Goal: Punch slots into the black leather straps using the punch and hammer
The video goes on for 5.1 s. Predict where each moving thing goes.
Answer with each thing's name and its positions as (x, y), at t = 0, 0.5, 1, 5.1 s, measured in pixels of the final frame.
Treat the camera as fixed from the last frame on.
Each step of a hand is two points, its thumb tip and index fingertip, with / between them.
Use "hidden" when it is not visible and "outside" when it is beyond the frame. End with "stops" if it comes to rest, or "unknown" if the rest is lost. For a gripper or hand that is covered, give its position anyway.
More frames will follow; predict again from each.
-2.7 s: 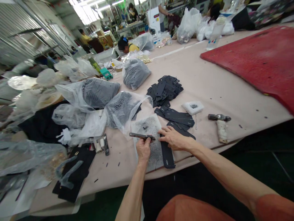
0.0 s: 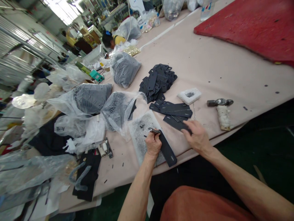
hammer with wrapped handle: (222, 110) (222, 111) (190, 102) hidden
right hand: (185, 129)/(184, 121) (219, 120)/(222, 118) (189, 129)/(191, 109) unknown

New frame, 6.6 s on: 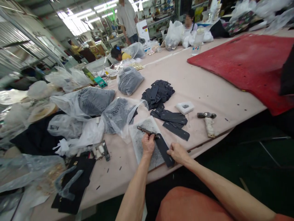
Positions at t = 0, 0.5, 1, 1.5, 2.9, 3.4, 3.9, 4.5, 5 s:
metal slot punch: (147, 131) (148, 137) (145, 138) (149, 136) (158, 136) stops
hammer with wrapped handle: (208, 122) (208, 122) (208, 122) (208, 122) (208, 122) (207, 120) (207, 119) (167, 103) (186, 115)
black leather strap: (164, 150) (163, 147) (160, 140) (156, 132) stops
left hand: (153, 135)/(153, 134) (154, 140)/(154, 139) (152, 139)/(153, 138) (156, 140)/(157, 137) (159, 139)/(161, 137) stops
right hand: (169, 151)/(171, 152) (165, 142)/(165, 140) (161, 152)/(161, 137) (163, 144)/(161, 136) (164, 144)/(162, 139) (202, 127)/(209, 120) (202, 123)/(206, 122) (179, 125)/(171, 103) unknown

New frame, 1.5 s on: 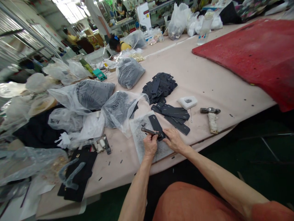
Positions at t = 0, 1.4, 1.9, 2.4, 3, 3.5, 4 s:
metal slot punch: (150, 131) (159, 132) stops
hammer with wrapped handle: (212, 117) (212, 117) (211, 116) (211, 115) (170, 97) (190, 110) (199, 116)
right hand: (164, 140)/(161, 131) (164, 139)/(163, 134) (204, 123)/(213, 116) (206, 119)/(210, 118) (182, 122)/(176, 97) unknown

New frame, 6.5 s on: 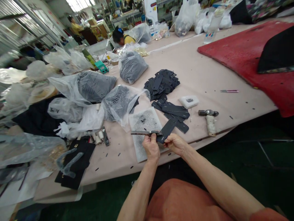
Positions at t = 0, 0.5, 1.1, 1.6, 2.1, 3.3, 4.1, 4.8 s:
metal slot punch: (145, 133) (145, 133) (145, 135) (144, 136) (144, 138) (139, 133) (141, 132) (141, 132)
black leather strap: (167, 130) (169, 127) (167, 129) (164, 127) (160, 128) (157, 130) (158, 128) (154, 122)
left hand: (155, 133)/(155, 132) (156, 133)/(156, 132) (155, 134)/(155, 133) (153, 134)/(153, 133) (149, 133)/(150, 135) (145, 135)/(145, 139) (158, 140)/(160, 145) (156, 138)/(159, 143)
right hand: (166, 142)/(164, 138) (165, 142)/(165, 139) (164, 142)/(163, 139) (163, 139)/(168, 128) (162, 139)/(163, 141) (166, 138)/(166, 139) (162, 142)/(157, 138) (164, 134)/(163, 136)

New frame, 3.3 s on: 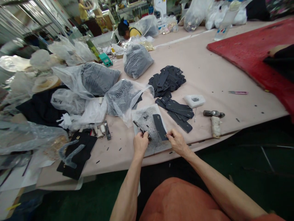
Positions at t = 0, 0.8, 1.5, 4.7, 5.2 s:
black leather strap: (160, 127) (161, 125) (158, 118) (160, 126) (160, 126)
left hand: (148, 132)/(147, 136) (161, 138)/(162, 143) (159, 135)/(162, 141) (163, 136)/(165, 136) (160, 131)/(164, 131)
right hand: (169, 136)/(168, 137) (165, 140)/(160, 135) (168, 132)/(166, 134) (225, 95)/(233, 90) (169, 139)/(166, 138)

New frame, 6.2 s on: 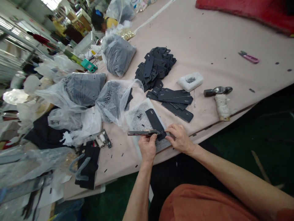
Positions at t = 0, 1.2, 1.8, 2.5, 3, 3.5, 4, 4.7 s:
metal slot punch: (143, 133) (151, 140) (156, 136) (160, 131) (161, 131) (161, 131) (161, 131) (146, 132)
hammer with wrapped handle: (221, 100) (221, 100) (219, 99) (216, 102) (153, 137) (151, 140) (185, 109) (225, 105)
left hand: (155, 134)/(154, 132) (159, 136)/(159, 134) (159, 135)/(160, 132) (160, 136)/(162, 133) (159, 137)/(162, 135) (159, 137)/(162, 135) (159, 137)/(161, 135) (154, 135)/(156, 133)
right hand: (167, 137)/(165, 132) (167, 136)/(165, 132) (209, 106)/(216, 97) (210, 112)/(211, 106) (175, 145)/(150, 132) (179, 145)/(149, 136) (194, 121)/(187, 101) (183, 119)/(182, 118)

